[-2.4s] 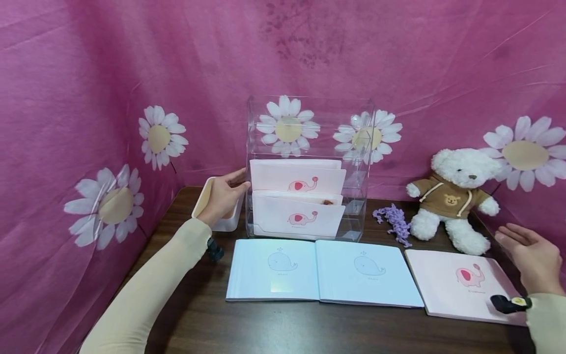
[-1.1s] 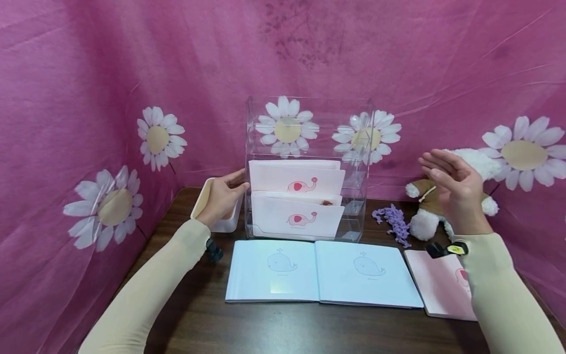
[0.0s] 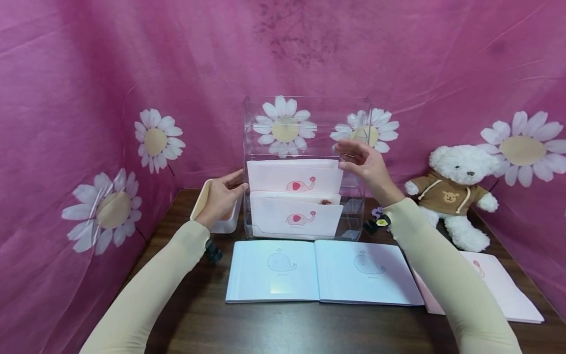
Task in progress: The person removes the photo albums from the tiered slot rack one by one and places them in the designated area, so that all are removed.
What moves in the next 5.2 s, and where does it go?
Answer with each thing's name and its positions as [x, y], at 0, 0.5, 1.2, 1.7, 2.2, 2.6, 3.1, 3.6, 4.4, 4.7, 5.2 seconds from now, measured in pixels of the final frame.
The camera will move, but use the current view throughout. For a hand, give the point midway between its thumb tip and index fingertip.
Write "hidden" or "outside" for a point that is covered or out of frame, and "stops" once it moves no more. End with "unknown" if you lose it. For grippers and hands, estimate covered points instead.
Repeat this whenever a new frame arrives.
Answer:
pink elephant photo album: [294, 180] [294, 180] [295, 179] [293, 179] [293, 179] [293, 179] [292, 179] [293, 179] [301, 167] [305, 162] [311, 149]
right hand: [346, 152] [331, 154] [323, 157] [320, 161] [317, 164] [317, 164] [318, 164] [320, 163] [332, 146] [338, 137] [350, 128]

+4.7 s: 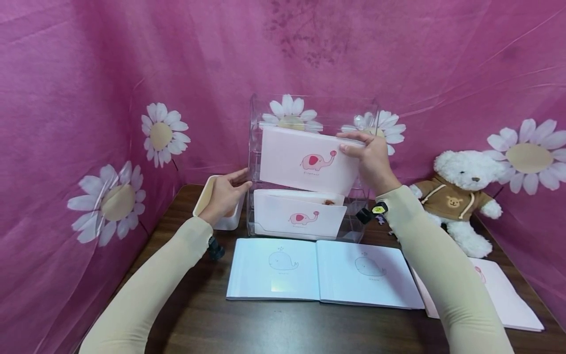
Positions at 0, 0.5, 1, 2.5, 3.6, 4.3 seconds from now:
pink elephant photo album: [310, 161] [317, 149] [317, 155] [318, 185] [314, 224] [308, 266]
right hand: [344, 138] [358, 129] [360, 134] [368, 165] [362, 202] [354, 239]

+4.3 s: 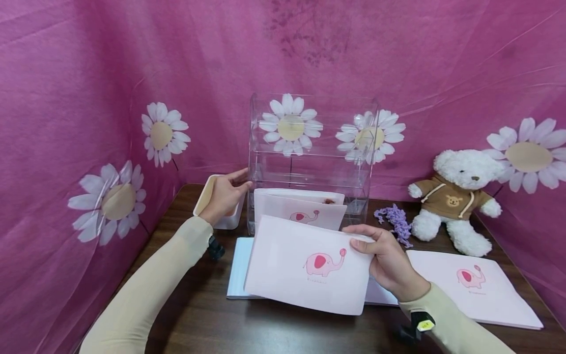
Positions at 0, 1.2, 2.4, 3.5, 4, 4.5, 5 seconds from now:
pink elephant photo album: [309, 265] [310, 315] [318, 329] [315, 335] stops
right hand: [354, 237] [345, 285] [344, 301] [343, 307] [360, 270] [377, 221] [364, 189]

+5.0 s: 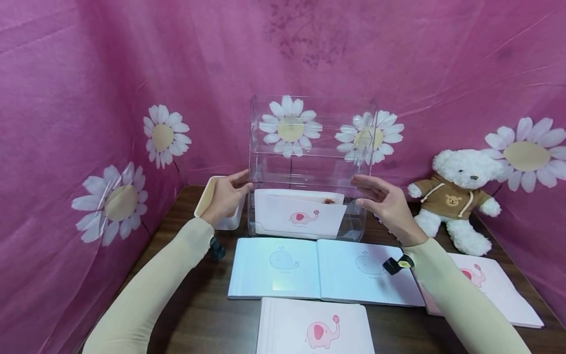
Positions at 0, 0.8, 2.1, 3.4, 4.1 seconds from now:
pink elephant photo album: [299, 214] [299, 214] [297, 215] [297, 213] [305, 202]
right hand: [363, 189] [333, 192] [321, 201] [324, 198] [335, 188]

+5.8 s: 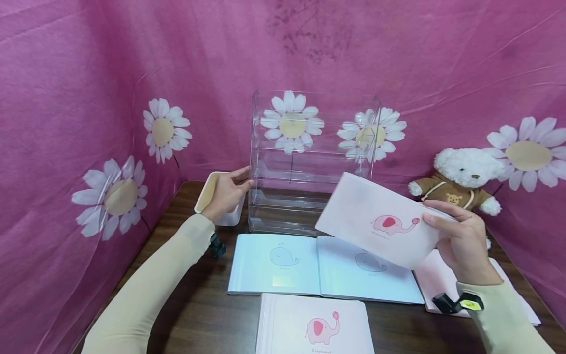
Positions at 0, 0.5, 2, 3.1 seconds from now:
pink elephant photo album: [382, 220] [409, 256] hidden [428, 338]
right hand: [434, 208] [460, 238] unknown

